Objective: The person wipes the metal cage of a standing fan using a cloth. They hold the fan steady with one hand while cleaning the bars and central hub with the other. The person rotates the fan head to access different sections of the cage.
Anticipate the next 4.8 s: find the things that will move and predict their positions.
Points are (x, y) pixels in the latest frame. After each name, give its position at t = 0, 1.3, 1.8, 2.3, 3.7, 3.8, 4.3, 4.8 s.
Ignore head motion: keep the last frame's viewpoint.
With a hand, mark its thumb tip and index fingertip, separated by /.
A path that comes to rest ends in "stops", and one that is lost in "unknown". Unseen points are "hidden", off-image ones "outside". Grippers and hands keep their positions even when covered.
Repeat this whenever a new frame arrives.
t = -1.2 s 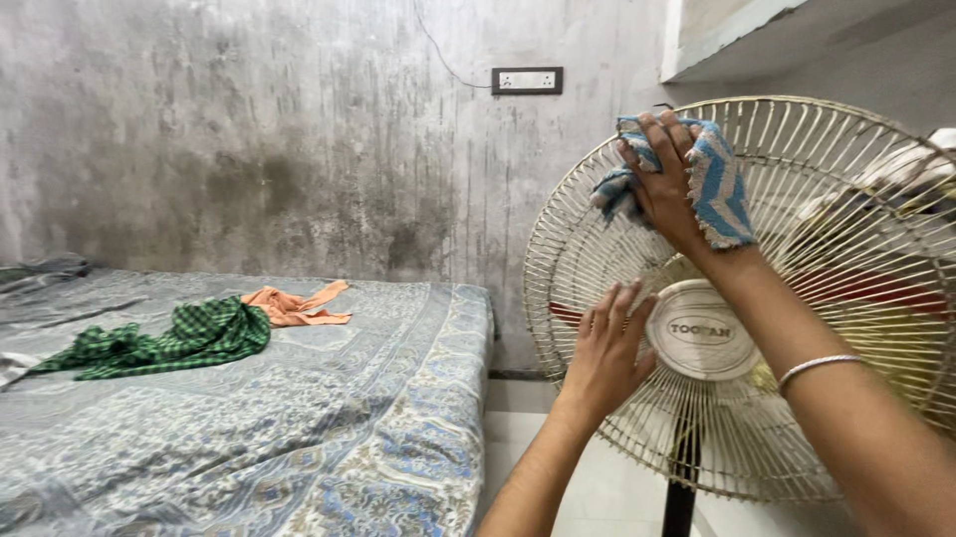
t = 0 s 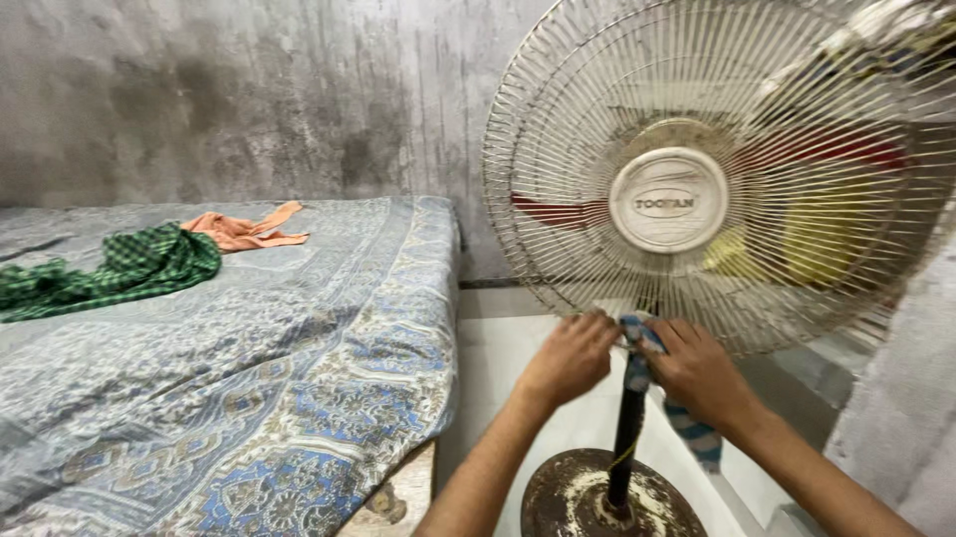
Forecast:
blue and white zigzag cloth: (651, 365) (684, 62) (819, 44) (705, 76) (917, 87) (921, 90) (937, 105) (929, 118)
standing fan with wire cage: (695, 182) (703, 166) (769, 90) outside outside outside outside outside
left hand: (600, 352)/(613, 324) (621, 139)/(607, 100) (692, 85)/(677, 50) outside outside outside outside outside
right hand: (659, 362)/(640, 338) (691, 72)/(674, 24) (844, 32)/(803, 27) (717, 68)/(689, 101) (833, 50)/(806, 114) (798, 104)/(774, 159) (912, 73)/(874, 129) (886, 88)/(856, 132)

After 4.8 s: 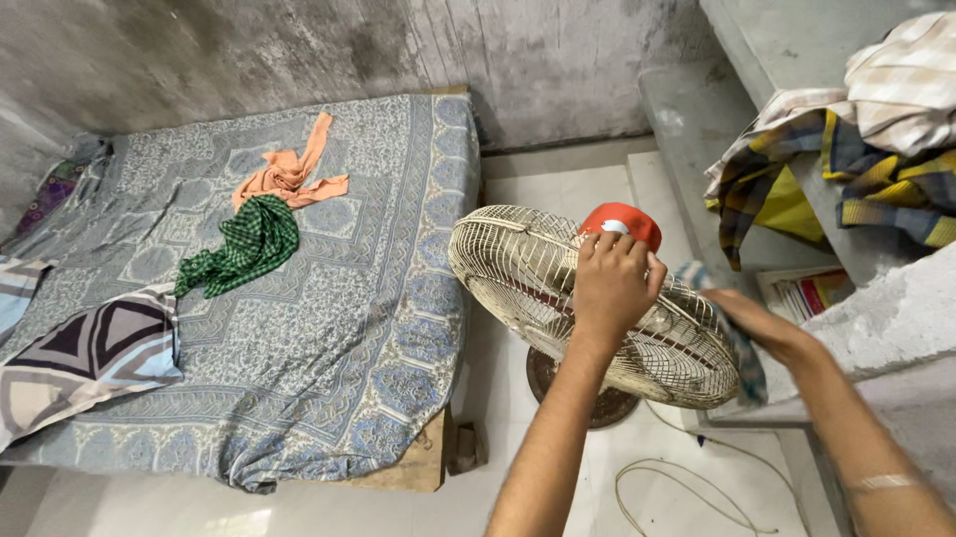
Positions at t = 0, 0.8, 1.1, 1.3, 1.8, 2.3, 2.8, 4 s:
blue and white zigzag cloth: (724, 321) (617, 228) (637, 232) (602, 239) (598, 237) (629, 231) (637, 238) (567, 299)
standing fan with wire cage: (597, 309) (631, 321) (567, 301) (539, 287) (549, 297) (569, 305) (574, 317) (558, 317)
left hand: (652, 255)/(641, 255) (578, 222)/(585, 199) (548, 226)/(547, 192) (530, 223)/(511, 181) (528, 230)/(519, 185) (538, 224)/(521, 186) (608, 281)/(595, 229) (536, 318)/(542, 265)
right hand: (708, 293)/(698, 294) (631, 229)/(634, 231) (617, 222)/(625, 233) (575, 222)/(589, 229) (589, 224)/(602, 230) (635, 226)/(635, 237) (628, 238)/(622, 258) (563, 337)/(557, 293)

